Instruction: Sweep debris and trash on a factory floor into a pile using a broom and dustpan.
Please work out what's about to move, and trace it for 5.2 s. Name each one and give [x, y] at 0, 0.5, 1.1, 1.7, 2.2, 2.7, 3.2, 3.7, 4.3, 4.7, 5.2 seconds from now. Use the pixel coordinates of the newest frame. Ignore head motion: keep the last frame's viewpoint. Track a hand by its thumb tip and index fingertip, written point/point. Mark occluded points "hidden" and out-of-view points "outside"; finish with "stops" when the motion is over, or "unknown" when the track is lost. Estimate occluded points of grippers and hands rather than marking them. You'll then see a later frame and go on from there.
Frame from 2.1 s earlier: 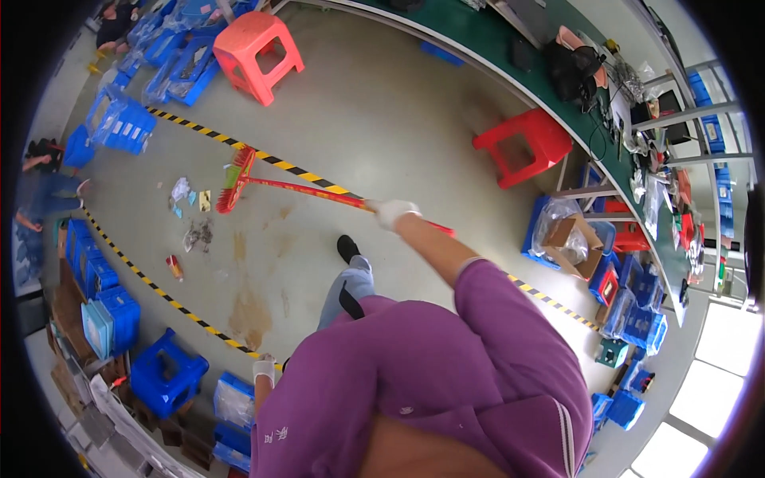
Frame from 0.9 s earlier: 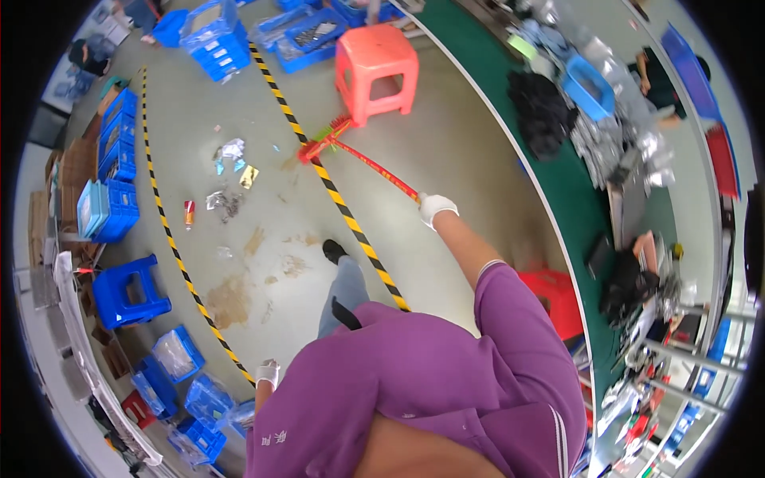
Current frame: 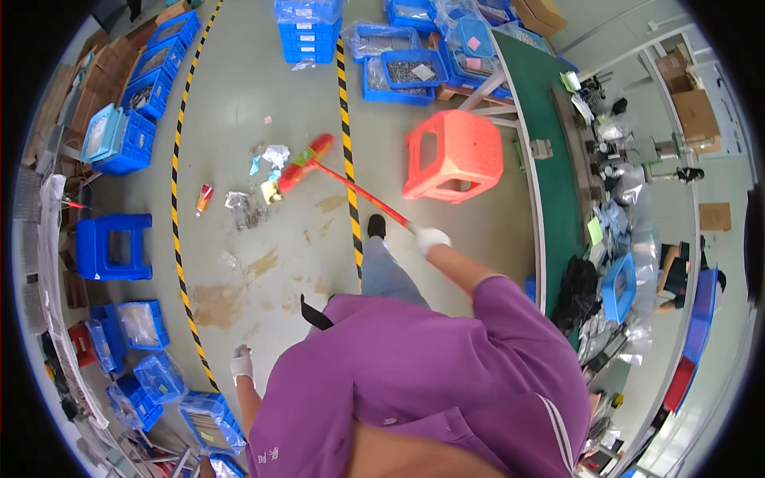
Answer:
red broom: [349, 184] [414, 146] [342, 71] [323, 42] [352, 48] [330, 28] [367, 37] [385, 46] [439, 79] [422, 71] [332, 54]
left hand: [245, 349]/[246, 345] [271, 327]/[275, 331] [242, 237]/[245, 245] [232, 203]/[237, 209] [278, 221]/[282, 230] [266, 190]/[272, 198] [272, 186]/[278, 193] [267, 190]/[269, 198] [271, 196]/[275, 201] [276, 273]/[281, 275] [300, 257]/[301, 261]
right hand: [418, 235]/[412, 227] [489, 192]/[480, 187] [431, 114]/[423, 109] [374, 63]/[364, 62] [410, 72]/[400, 68] [381, 47]/[371, 48] [438, 59]/[428, 59] [426, 60]/[416, 62] [497, 104]/[489, 103] [480, 91]/[463, 86] [392, 69]/[378, 65]

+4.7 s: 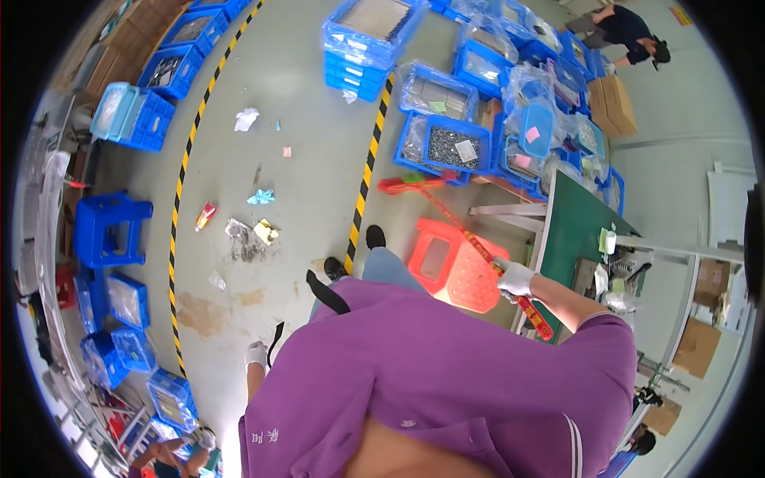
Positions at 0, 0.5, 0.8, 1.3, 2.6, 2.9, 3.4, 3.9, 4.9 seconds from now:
red broom: [458, 223] [370, 150] [393, 132] [343, 124] [228, 79] [230, 77] [233, 34] [350, 30] [345, 81]
small crumpled white paper: [349, 96] [349, 96] [349, 96] [349, 96] hidden hidden [317, 88] [307, 103] [307, 103]
left hand: [260, 338]/[264, 338] [284, 337]/[284, 336] [305, 345]/[305, 343] [294, 308]/[293, 307] [214, 81]/[214, 85] [221, 77]/[222, 84] [236, 34]/[238, 32] [365, 46]/[372, 36] [350, 80]/[355, 73]
right hand: [501, 287]/[492, 259] [428, 204]/[417, 183] [442, 181]/[430, 165] [405, 168]/[394, 150] [345, 88]/[344, 94] [370, 94]/[365, 97] [363, 75]/[361, 64] [361, 47]/[348, 28] [342, 92]/[340, 88]

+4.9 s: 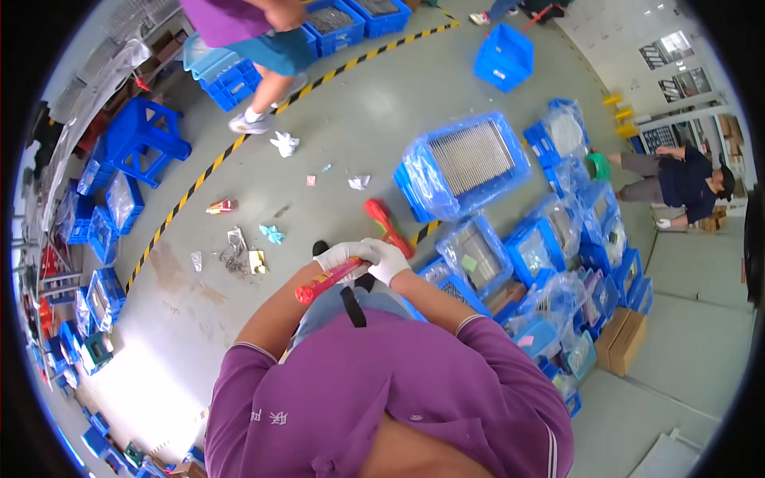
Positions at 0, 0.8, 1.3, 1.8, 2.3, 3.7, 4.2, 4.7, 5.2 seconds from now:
red broom: [368, 255] [195, 349] [211, 358] [217, 253] [152, 306] [206, 186] [231, 92] [140, 187] [163, 91]
crumpled white tissue: [285, 143] [285, 143] [285, 143] [285, 143] [285, 143] [285, 143] [320, 72] [337, 33] [337, 33]
small bottle with red label: [221, 207] [221, 207] [221, 207] [221, 207] [221, 207] [221, 207] [221, 207] [221, 207] [274, 73]
yellow paper piece: [257, 262] [257, 262] [257, 262] [302, 184] [382, 126] stops
crumpled light blue scrap: [271, 234] [271, 234] [271, 234] [288, 180] [338, 127] stops
silver foil wrapper: [235, 238] [235, 238] [235, 238] [240, 192] [262, 176] [262, 176] [315, 90] [305, 79] [305, 79]
left hand: [368, 267]/[376, 264] [230, 340]/[209, 330] [238, 338]/[235, 334] [270, 237]/[267, 233] [190, 285]/[188, 287] [254, 194]/[253, 191] [285, 108]/[286, 102] [181, 192]/[180, 191] [212, 98]/[214, 93]
right hand: [361, 258]/[363, 250] [195, 381]/[199, 373] [189, 370]/[191, 364] [177, 301]/[173, 297] [125, 278]/[132, 272] [178, 155]/[174, 153] [205, 51]/[199, 45] [140, 140]/[138, 138] [119, 81]/[117, 76]

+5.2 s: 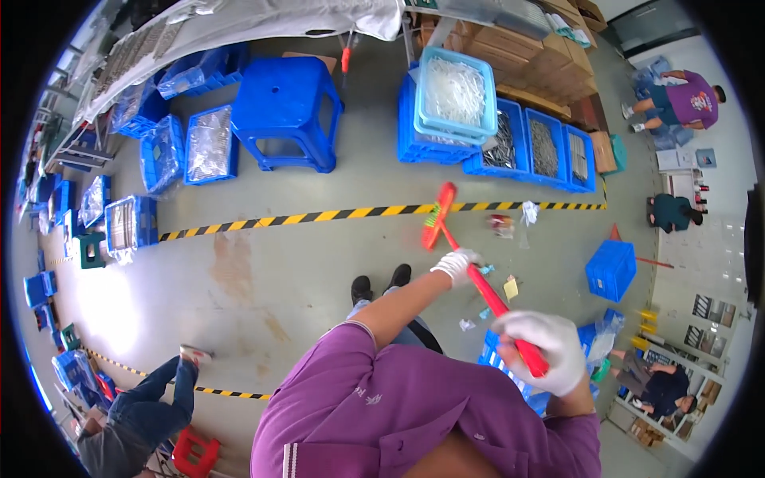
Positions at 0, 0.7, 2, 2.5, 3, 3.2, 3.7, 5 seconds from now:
red broom: [460, 257] [377, 178] [382, 112] [366, 152] [296, 77] [316, 87] [294, 113] [363, 140]
blue plastic stool: [287, 112] [287, 112] [263, 141] [245, 157] [240, 157] [239, 159] hidden [243, 172]
small bottle with red label: [500, 221] [547, 208] stops
left hand: [475, 273]/[479, 266] [336, 199]/[329, 199] [233, 172]/[242, 182] [248, 182]/[223, 184] [256, 179]/[224, 181] [257, 177]/[225, 180] unknown
right hand: [510, 353]/[513, 334] [456, 288]/[447, 278] [403, 170]/[411, 156] [426, 215]/[424, 212] [343, 110]/[340, 96] [364, 121]/[357, 104] [349, 139]/[349, 129] [439, 199]/[436, 185]

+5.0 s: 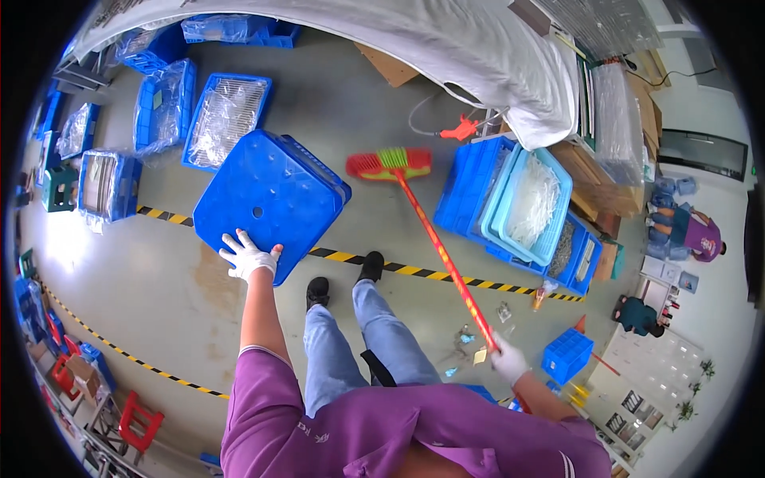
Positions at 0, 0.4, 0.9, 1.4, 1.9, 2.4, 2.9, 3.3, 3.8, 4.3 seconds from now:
red broom: [433, 234] [351, 160] [440, 281] [443, 262] [364, 354] [326, 310] [401, 388] [455, 468] [406, 430] [528, 453]
blue plastic stool: [270, 204] [255, 245] [277, 167] [343, 87] stops
left hand: [278, 249]/[236, 232] [233, 293]/[216, 305] [272, 225]/[268, 222] [282, 323]/[278, 315] [230, 325]/[230, 313] [356, 338]/[354, 329] [389, 361]/[393, 352] [424, 439]/[426, 433] [384, 399]/[390, 391] [506, 436]/[506, 431]
right hand: [489, 346]/[490, 327] [407, 216]/[399, 205] [478, 382]/[479, 365] [446, 332]/[447, 318] [396, 438]/[396, 418] [391, 473]/[404, 458] [449, 470]/[445, 468] outside outside outside

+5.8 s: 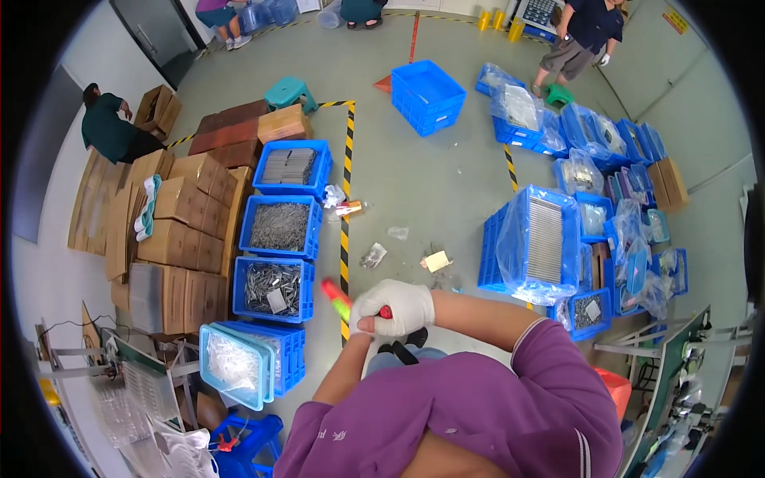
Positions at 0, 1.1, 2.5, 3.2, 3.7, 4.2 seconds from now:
red broom: [359, 315] [460, 404] [482, 355] [432, 341] [417, 207] [446, 257]
yellow paper piece: [436, 261] [436, 261] [436, 261] [436, 261] [433, 198] [461, 106]
left hand: [384, 306]/[381, 301] [444, 384]/[454, 375] [419, 372]/[424, 366] [376, 305]/[386, 307] [373, 182]/[386, 189] [409, 183]/[417, 186]
right hand: [362, 327]/[373, 327] [428, 367]/[436, 363] [448, 355]/[446, 349] [400, 336]/[403, 334] [382, 209]/[385, 204] [416, 266]/[415, 266]

